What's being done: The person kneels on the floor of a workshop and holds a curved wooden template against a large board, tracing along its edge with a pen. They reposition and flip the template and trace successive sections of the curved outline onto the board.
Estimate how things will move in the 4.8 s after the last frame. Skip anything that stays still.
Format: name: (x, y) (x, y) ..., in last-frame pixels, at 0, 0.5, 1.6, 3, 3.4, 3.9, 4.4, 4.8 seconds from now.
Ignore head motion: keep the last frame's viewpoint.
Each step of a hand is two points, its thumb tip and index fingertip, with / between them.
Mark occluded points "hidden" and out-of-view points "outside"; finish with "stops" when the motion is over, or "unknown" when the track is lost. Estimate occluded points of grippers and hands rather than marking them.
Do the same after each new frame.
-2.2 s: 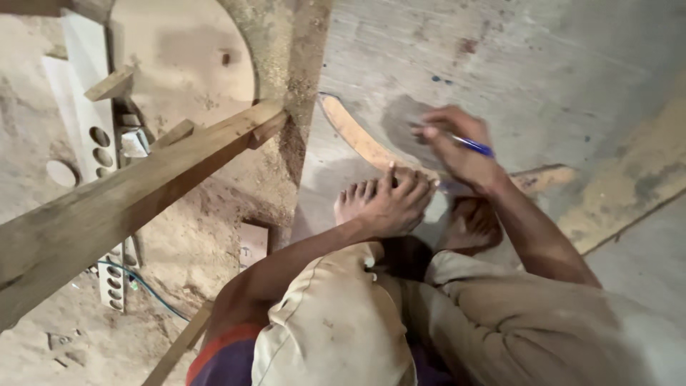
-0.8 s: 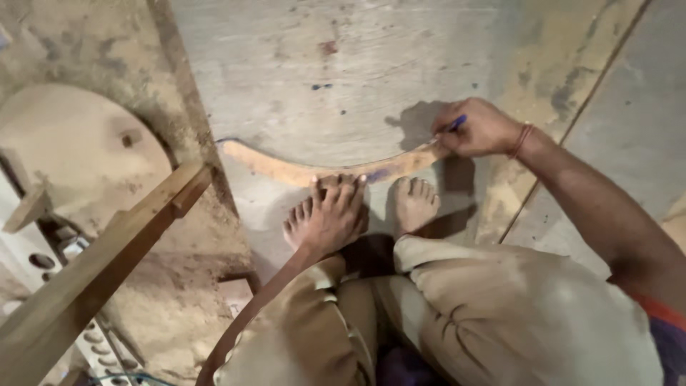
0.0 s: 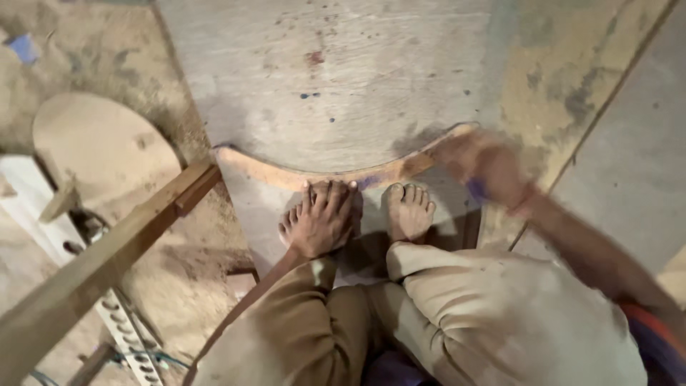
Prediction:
curved wooden template: (341, 178) (352, 181) (370, 172) (361, 178) (358, 188) (366, 189) (351, 192) (345, 196)
blue-capped pen: (468, 180) (396, 212) (399, 240) (339, 230) (464, 182) (522, 134) (483, 157) (475, 170)
left hand: (351, 226)/(352, 187) (320, 231)/(335, 213) (364, 168)/(365, 170) (361, 185)/(359, 182) (346, 181)/(373, 182) (347, 180)/(379, 183) (262, 158)/(221, 130) (244, 174)/(212, 154)
right hand: (443, 171)/(442, 171) (383, 211)/(379, 190) (385, 223)/(386, 214) (342, 226)/(335, 211) (448, 176)/(445, 170) (503, 123)/(498, 122) (469, 147)/(491, 127) (462, 156)/(483, 136)

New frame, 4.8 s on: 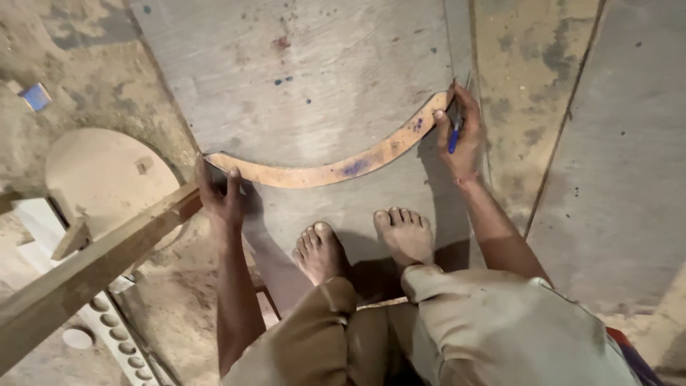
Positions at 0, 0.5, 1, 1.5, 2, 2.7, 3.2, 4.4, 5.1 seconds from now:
curved wooden template: (332, 173) (337, 194) (338, 190) (339, 188) (341, 185) (336, 187) (339, 186) (341, 183) (328, 187)
blue-capped pen: (458, 123) (460, 145) (455, 144) (450, 145) (453, 143) (455, 145) (455, 144) (454, 145) (251, 150)
left hand: (234, 173)/(202, 159) (254, 198)/(212, 180) (253, 195)/(214, 181) (255, 190)/(211, 173) (253, 187)/(211, 172) (249, 187)/(210, 172) (251, 188)/(212, 172) (367, 220)/(351, 188) (362, 218)/(349, 185)
right hand: (441, 111)/(458, 86) (442, 132)/(457, 108) (443, 130)/(458, 106) (436, 132)/(449, 107) (436, 131)/(453, 107) (432, 133)/(454, 107) (432, 132)/(454, 107) (430, 132)/(454, 106) (232, 161)/(230, 157)

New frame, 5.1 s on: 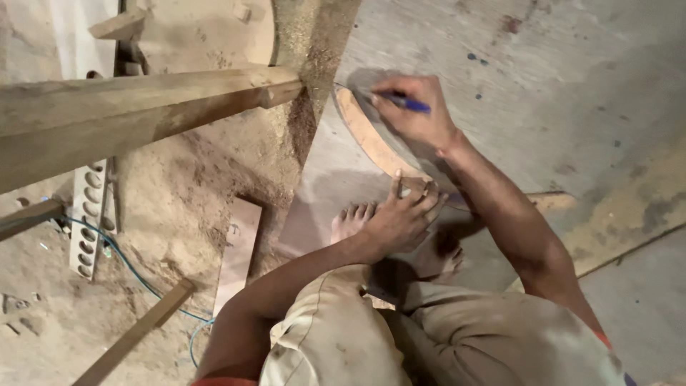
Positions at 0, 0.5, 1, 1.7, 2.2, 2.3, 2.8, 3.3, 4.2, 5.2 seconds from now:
curved wooden template: (422, 180) (421, 183) (415, 178) (437, 185) (434, 183) (435, 186) (439, 189) (449, 194) (436, 187) (437, 191)
blue-capped pen: (399, 100) (371, 84) (447, 175) (617, 187) (582, 245) (516, 249) (420, 269) (322, 136) (530, 252) (578, 239)
left hand: (430, 229)/(443, 194) (424, 226)/(441, 194) (418, 232)/(440, 196) (422, 233)/(445, 196) (408, 230)/(440, 196) (412, 206)/(449, 194) (434, 188)/(449, 199) (455, 199)/(460, 195) (449, 196)/(454, 199) (413, 151)/(407, 136)
right hand: (375, 96)/(372, 89) (359, 85)/(360, 87) (434, 176)/(433, 169) (588, 195)/(580, 188) (563, 219)/(564, 220) (507, 227)/(515, 215) (419, 238)/(416, 234) (327, 111)/(333, 102) (521, 238)/(523, 230) (583, 220)/(605, 213)

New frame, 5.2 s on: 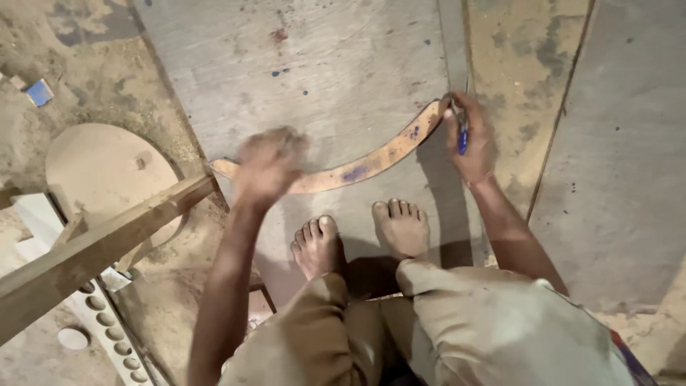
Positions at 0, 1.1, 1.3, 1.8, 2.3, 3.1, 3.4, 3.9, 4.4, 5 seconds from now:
curved wooden template: (334, 178) (337, 200) stops
blue-capped pen: (461, 129) (454, 161) stops
left hand: (298, 164)/(290, 156) (264, 203)/(218, 188) stops
right hand: (450, 113)/(460, 94) (438, 144)/(451, 125) (440, 146)/(451, 128) (436, 147)/(450, 130) (439, 150)/(449, 132) (433, 146)/(450, 127) (433, 145)/(450, 127) (434, 145)/(450, 127) (435, 146)/(450, 128) (428, 147)/(448, 127)

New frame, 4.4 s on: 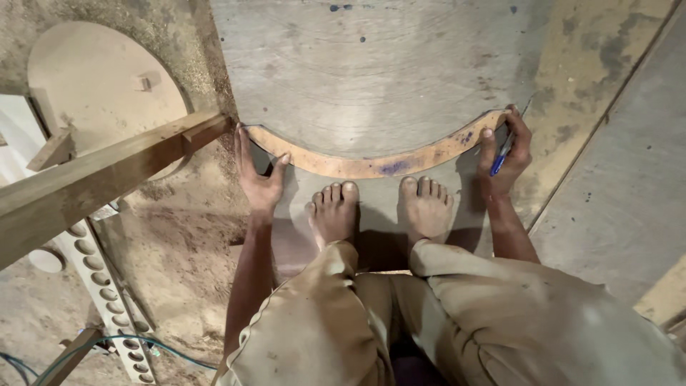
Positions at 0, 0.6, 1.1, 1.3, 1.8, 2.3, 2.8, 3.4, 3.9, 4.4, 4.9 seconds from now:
blue-capped pen: (505, 150) (504, 147) (503, 148) (504, 147) (356, 121) (261, 114) (331, 147) (482, 115) (541, 83) (452, 191) (420, 226)
left hand: (288, 154)/(240, 129) (287, 156)/(243, 132) (385, 212)/(381, 175) (388, 208)/(384, 169) (384, 209)/(384, 172) (380, 211)/(374, 182) (381, 209)/(380, 182) (383, 213)/(381, 172) (385, 216)/(382, 173) (353, 196)/(378, 169) (382, 170)/(385, 171)
right hand: (489, 130)/(510, 113) (481, 129)/(509, 111) (479, 128)/(509, 113) (483, 134)/(506, 117) (329, 125)/(324, 116) (256, 123)/(250, 118) (321, 154)/(315, 148) (477, 126)/(469, 124) (517, 101)/(512, 92) (445, 187)/(439, 164) (403, 218)/(392, 200)

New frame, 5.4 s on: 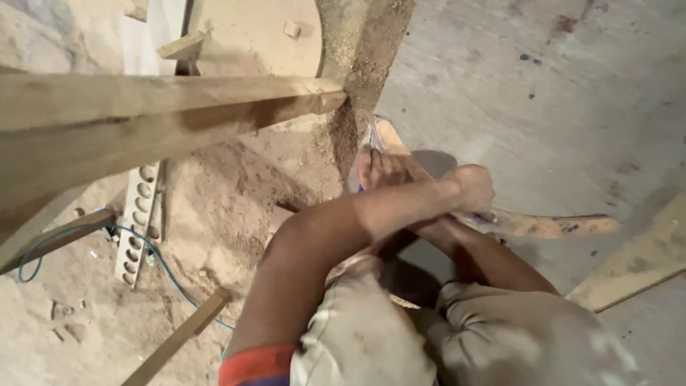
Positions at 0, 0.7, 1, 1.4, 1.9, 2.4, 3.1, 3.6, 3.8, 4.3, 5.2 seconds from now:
curved wooden template: (478, 214) (475, 208) (463, 207) (467, 208) (466, 207) (490, 223) (527, 235) (482, 213) (479, 212) (471, 213) (460, 228)
blue-capped pen: (367, 166) (398, 230) (520, 279) (637, 272) outside (502, 306) (667, 277) (621, 260) (613, 261) (600, 266) (587, 281)
left hand: (468, 207)/(475, 217) (468, 207)/(466, 203) (472, 211)/(469, 212) (476, 208)/(486, 220) (474, 201)/(488, 217) (491, 227)/(519, 225) (512, 212)/(525, 196) (425, 198)/(417, 185) (378, 137)/(353, 107) (378, 147)/(364, 116) (372, 168)/(360, 138)
right hand: (358, 163)/(369, 148) (395, 215)/(394, 196) (515, 266)/(519, 251) (627, 251)/(619, 243) outside (485, 289)/(479, 276) (673, 250)/(674, 236) (618, 239)/(646, 232) (610, 237)/(639, 230) (599, 241)/(624, 238) (587, 257)/(610, 255)

